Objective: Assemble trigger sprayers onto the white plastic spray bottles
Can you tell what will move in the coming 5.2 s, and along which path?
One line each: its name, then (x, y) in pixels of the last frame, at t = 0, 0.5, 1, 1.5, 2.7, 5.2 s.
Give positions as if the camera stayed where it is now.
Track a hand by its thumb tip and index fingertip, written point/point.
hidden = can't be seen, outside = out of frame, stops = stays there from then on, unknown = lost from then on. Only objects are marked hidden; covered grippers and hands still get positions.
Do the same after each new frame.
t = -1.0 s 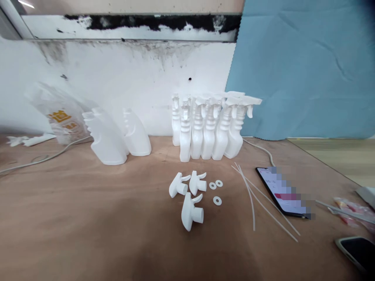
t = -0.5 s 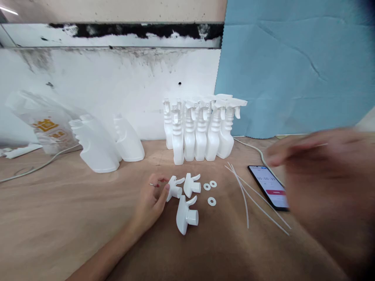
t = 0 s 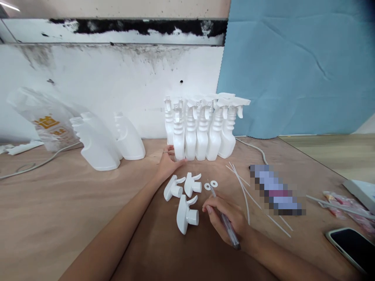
white plastic bottle: (179, 141) (153, 155) (175, 215) (184, 199) (187, 200) (124, 146)
white trigger sprayer head: (178, 108) (151, 100) (230, 169) (236, 166) (235, 170) hidden
clear-handled screwdriver: (226, 221) (233, 217) (249, 195) (258, 189) (246, 186) hidden
left hand: (186, 160)/(174, 147) (148, 173)/(145, 159) (150, 199)/(163, 188) (157, 194)/(168, 178) (175, 226)/(173, 180) (141, 162)/(127, 156)
right hand: (211, 207)/(206, 213) (215, 204)/(209, 209) (225, 184)/(225, 194) (232, 172)/(232, 185) (230, 176)/(219, 170) unknown

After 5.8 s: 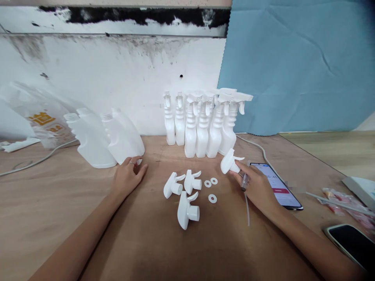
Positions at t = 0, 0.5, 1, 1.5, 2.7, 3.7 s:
white trigger sprayer head: (230, 162) (216, 176) (221, 168) (207, 186) (186, 205) (183, 213)
white trigger sprayer head: (187, 210) (187, 210) (178, 190) (174, 188) stops
white trigger sprayer head: (173, 186) (173, 186) (163, 176) stops
clear-handled screwdriver: (244, 180) (236, 199) (238, 189) (231, 208) (236, 244) (229, 219)
thin plastic dip tube: hidden (284, 224) (275, 216) (281, 217) stops
left hand: (146, 165)/(143, 158) (181, 212)/(188, 206) (182, 203)/(189, 202) (201, 221)/(200, 199) (189, 200)/(189, 205) (188, 203)/(187, 212)
right hand: (233, 172)/(231, 161) (219, 189)/(219, 175) (224, 180)/(223, 170) (214, 199)/(213, 184) (216, 225)/(206, 225) (212, 210)/(208, 223)

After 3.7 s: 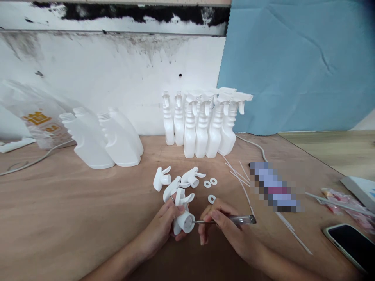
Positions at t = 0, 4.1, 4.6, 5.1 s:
white trigger sprayer head: (183, 215) (150, 197) stops
white trigger sprayer head: (166, 99) (166, 99) (166, 99) (148, 67)
clear-handled screwdriver: (230, 221) (242, 188) (242, 188) (246, 189)
white ring gasket: (189, 222) (208, 184) stops
left hand: (187, 204)/(186, 213) (166, 230)/(170, 218) (173, 132)/(167, 128) (163, 143)/(158, 134)
right hand: (212, 212)/(208, 225) (224, 176)/(223, 183) (225, 176)/(224, 182) (232, 174)/(222, 172)

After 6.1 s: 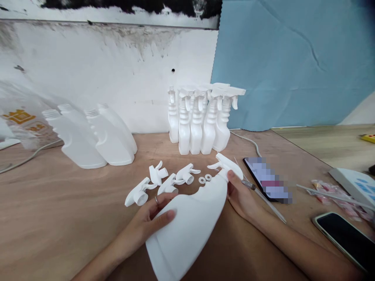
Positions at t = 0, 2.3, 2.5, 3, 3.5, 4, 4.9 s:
white plastic bottle: (187, 226) (68, 146) (67, 156) stops
white trigger sprayer head: (227, 167) (233, 159) (231, 158) (218, 165) (205, 175) (180, 211) (184, 221)
clear-handled screwdriver: (247, 183) (222, 158) (226, 162) (242, 177) (231, 182) (214, 226) (232, 249)
thin plastic dip tube: hidden (197, 189) (242, 228) (249, 233) (253, 228) (253, 214) (202, 217)
left hand: (176, 210)/(180, 195) (50, 164)/(68, 154) (58, 164)/(59, 160) (69, 165)/(74, 164) (110, 184)/(104, 176) (189, 215)/(186, 204) (190, 216)/(191, 217)
right hand: (228, 170)/(222, 177) (239, 161)/(235, 159) (236, 158)/(228, 161) (224, 168)/(228, 179) (215, 183)/(209, 174) (199, 213)/(195, 207) (210, 219)/(209, 223)

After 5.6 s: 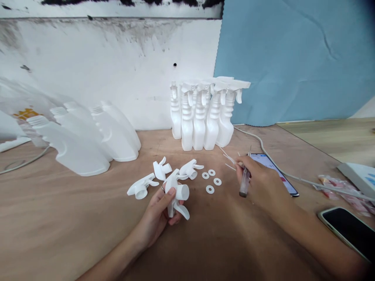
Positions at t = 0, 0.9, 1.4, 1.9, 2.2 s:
white trigger sprayer head: (176, 194) (178, 202) (181, 211) (176, 205) (176, 204)
clear-handled screwdriver: (246, 178) (224, 221) (233, 216) (222, 209) (218, 241)
left hand: (177, 188)/(179, 196) (178, 187)/(183, 194) (188, 196)/(185, 203) (180, 186)/(180, 200) (178, 186)/(181, 197)
right hand: (238, 169)/(233, 165) (208, 213)/(203, 210) (212, 209)/(215, 216) (205, 209)/(193, 197) (193, 240)/(183, 207)

